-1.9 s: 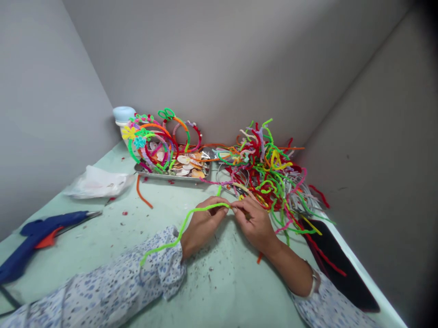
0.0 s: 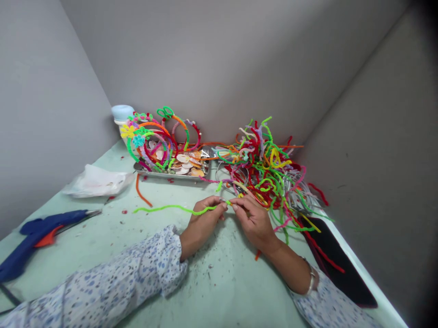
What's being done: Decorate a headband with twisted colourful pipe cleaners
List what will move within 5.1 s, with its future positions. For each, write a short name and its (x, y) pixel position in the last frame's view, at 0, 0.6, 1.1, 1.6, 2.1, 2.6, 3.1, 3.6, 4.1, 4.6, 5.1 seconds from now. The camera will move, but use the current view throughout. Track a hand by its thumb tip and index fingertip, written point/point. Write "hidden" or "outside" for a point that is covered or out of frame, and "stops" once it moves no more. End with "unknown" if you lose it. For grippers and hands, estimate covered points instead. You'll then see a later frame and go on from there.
lime green pipe cleaner: (178, 207) (178, 209) (180, 208) (184, 203) (187, 207) (185, 207) (191, 201) (194, 197) (192, 202) (196, 195) (200, 191)
left hand: (227, 204)/(227, 207) (228, 204)/(228, 207) (229, 205)/(230, 208) (228, 207)/(229, 205) (227, 206)/(229, 206) (230, 204)/(226, 216) (235, 210)/(237, 217) (231, 206)/(229, 216) (228, 204)/(230, 217) (227, 203)/(228, 215) (226, 204)/(228, 210)
right hand: (236, 207)/(229, 203) (233, 207)/(229, 204) (235, 206)/(230, 205) (236, 207)/(232, 206) (236, 208)/(233, 208) (239, 206)/(236, 205) (242, 204)/(238, 202) (237, 207)/(233, 206) (235, 207)/(232, 207) stops

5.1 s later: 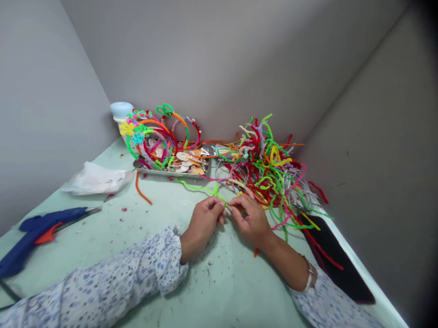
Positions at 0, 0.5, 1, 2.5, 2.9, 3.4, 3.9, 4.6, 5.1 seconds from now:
lime green pipe cleaner: (200, 190) (202, 188) (202, 188) (202, 188) (201, 188) (191, 190) (196, 178) (188, 205) (188, 196)

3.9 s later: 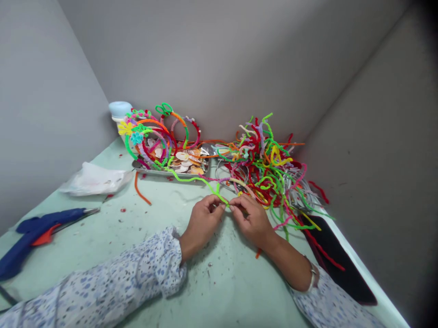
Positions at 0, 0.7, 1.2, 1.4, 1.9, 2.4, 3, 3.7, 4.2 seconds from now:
lime green pipe cleaner: (196, 179) (188, 205) (188, 197) (188, 195) (190, 191) (184, 199) (182, 207) (183, 208) (187, 216)
left hand: (225, 206)/(227, 207) (223, 208)/(230, 207) (230, 209)/(229, 201) (231, 204)/(219, 196) (227, 200)/(228, 214) (229, 205)/(227, 211) (227, 205)/(228, 212) (228, 206)/(230, 207) (226, 206)/(231, 206)

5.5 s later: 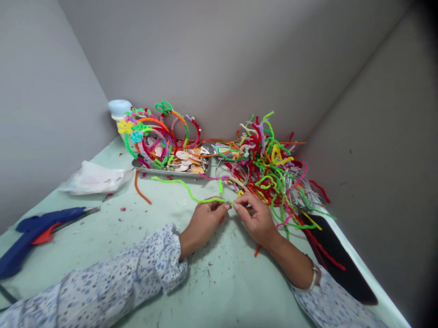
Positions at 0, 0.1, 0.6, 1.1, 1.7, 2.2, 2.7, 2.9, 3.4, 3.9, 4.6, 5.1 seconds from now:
lime green pipe cleaner: (192, 196) (192, 196) (194, 193) (193, 191) (193, 192) (202, 200) (204, 207) (205, 202) (195, 193) (188, 186) (206, 194) (206, 241)
left hand: (229, 205)/(227, 216) (228, 205)/(227, 215) (226, 203)/(225, 215) (225, 201)/(226, 213) (224, 202)/(220, 213) (222, 207)/(224, 211) (227, 208)/(229, 209) (228, 207)/(229, 208) (228, 204)/(230, 211) (224, 196)/(224, 202) (227, 200)/(227, 198) (229, 206)/(229, 206)

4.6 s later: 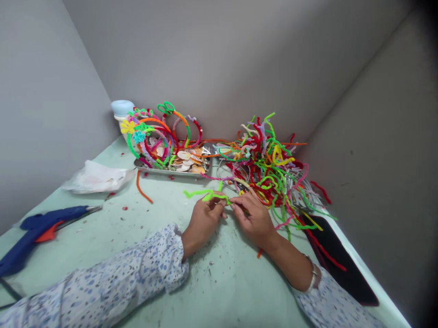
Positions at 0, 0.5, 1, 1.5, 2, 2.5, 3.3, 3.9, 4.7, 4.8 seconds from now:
lime green pipe cleaner: (207, 195) (206, 241) (212, 254) (218, 256) (212, 254) (208, 249) stops
left hand: (228, 201)/(228, 199) (229, 207)/(230, 206) (228, 208)/(232, 210) (228, 200)/(230, 198) (232, 203)/(229, 211) (231, 205)/(230, 210) (230, 207)/(231, 208) (229, 207)/(232, 207) stops

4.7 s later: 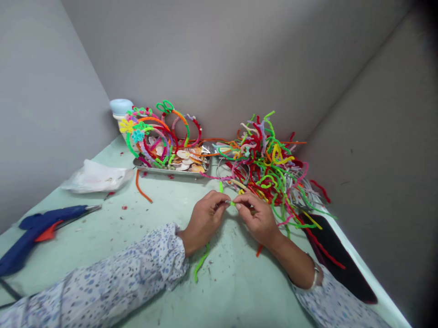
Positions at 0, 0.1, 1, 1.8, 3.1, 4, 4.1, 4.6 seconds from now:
lime green pipe cleaner: (207, 251) (207, 251) (202, 253) (233, 202) (204, 251) (227, 198) stops

